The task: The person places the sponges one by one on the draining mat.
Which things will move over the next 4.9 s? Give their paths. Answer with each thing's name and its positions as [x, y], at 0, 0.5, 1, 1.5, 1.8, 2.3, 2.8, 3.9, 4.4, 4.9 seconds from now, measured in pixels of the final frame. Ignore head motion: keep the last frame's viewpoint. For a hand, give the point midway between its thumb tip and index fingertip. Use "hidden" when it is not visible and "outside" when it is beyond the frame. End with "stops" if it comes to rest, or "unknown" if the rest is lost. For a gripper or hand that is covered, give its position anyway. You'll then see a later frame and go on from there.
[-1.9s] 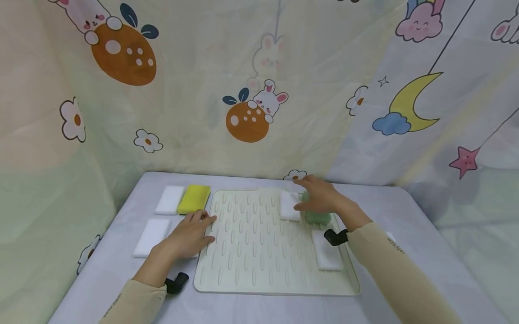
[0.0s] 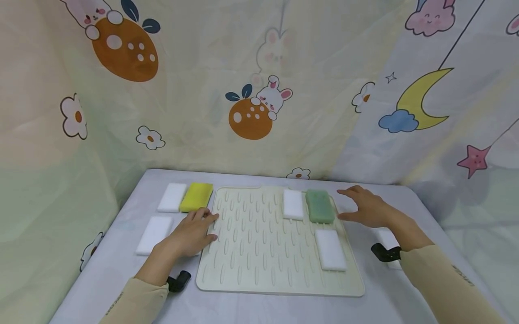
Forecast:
right hand: [340, 205] [347, 211] [357, 221] [370, 232] [376, 239] [382, 245] [385, 249] stops

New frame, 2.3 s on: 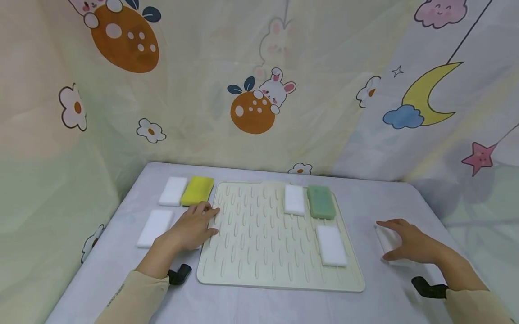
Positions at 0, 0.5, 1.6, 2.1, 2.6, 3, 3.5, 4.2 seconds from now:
white sponge: [391, 243] [390, 243] [389, 243] [388, 243] [388, 243] [386, 242] [377, 238] [365, 234]
right hand: [383, 242] [387, 246] [386, 248] [385, 247] [386, 248] [383, 244] [373, 240] [359, 237]

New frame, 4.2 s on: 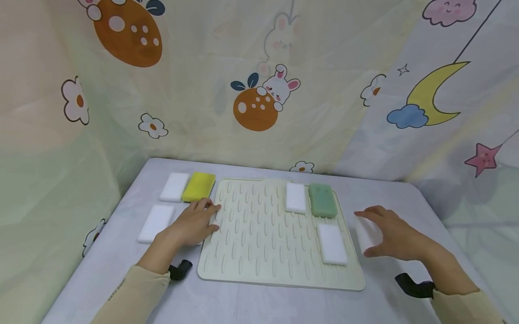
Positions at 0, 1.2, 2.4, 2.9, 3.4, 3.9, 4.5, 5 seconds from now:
white sponge: [369, 234] [343, 228] [321, 228] [315, 230] [311, 233] [306, 235] [302, 241] [299, 243]
right hand: [361, 236] [335, 229] [312, 228] [308, 231] [303, 232] [299, 234] [293, 240] [291, 244]

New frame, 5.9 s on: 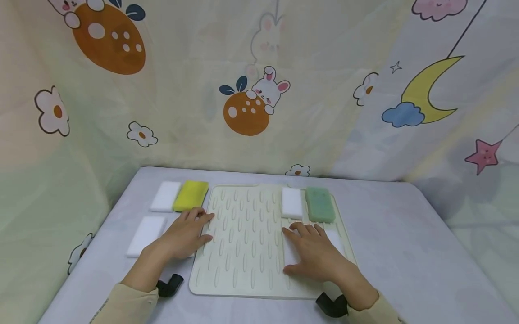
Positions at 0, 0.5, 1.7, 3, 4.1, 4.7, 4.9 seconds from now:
right hand: [285, 251] [286, 252] [319, 220] [355, 207] [359, 220] stops

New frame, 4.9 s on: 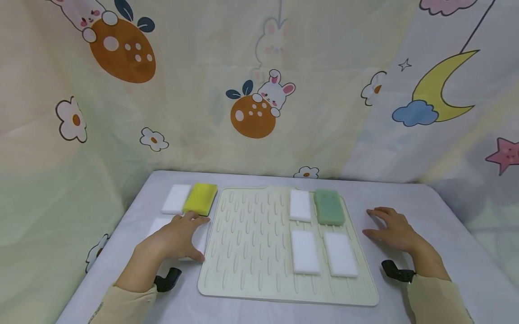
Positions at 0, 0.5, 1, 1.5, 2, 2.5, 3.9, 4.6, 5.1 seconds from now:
white sponge: [198, 238] [199, 239] [206, 235] [230, 226] [244, 219] [252, 213] [277, 206] stops
left hand: [207, 242] [208, 241] [216, 236] [238, 224] [252, 218] [260, 211] [282, 206] stops
right hand: [370, 223] [370, 223] [370, 223] [369, 223] [366, 222] [359, 220] unknown

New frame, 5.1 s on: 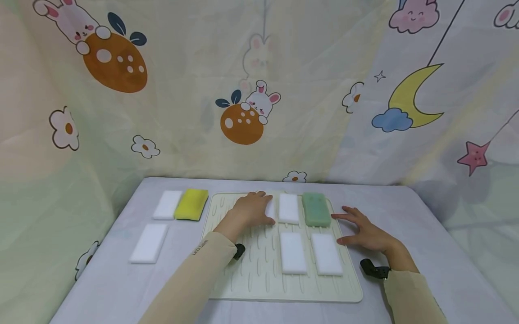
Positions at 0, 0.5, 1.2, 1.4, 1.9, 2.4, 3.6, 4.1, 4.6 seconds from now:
left hand: [275, 210] [274, 210] [275, 209] [275, 209] [263, 206] [235, 204] [204, 205] stops

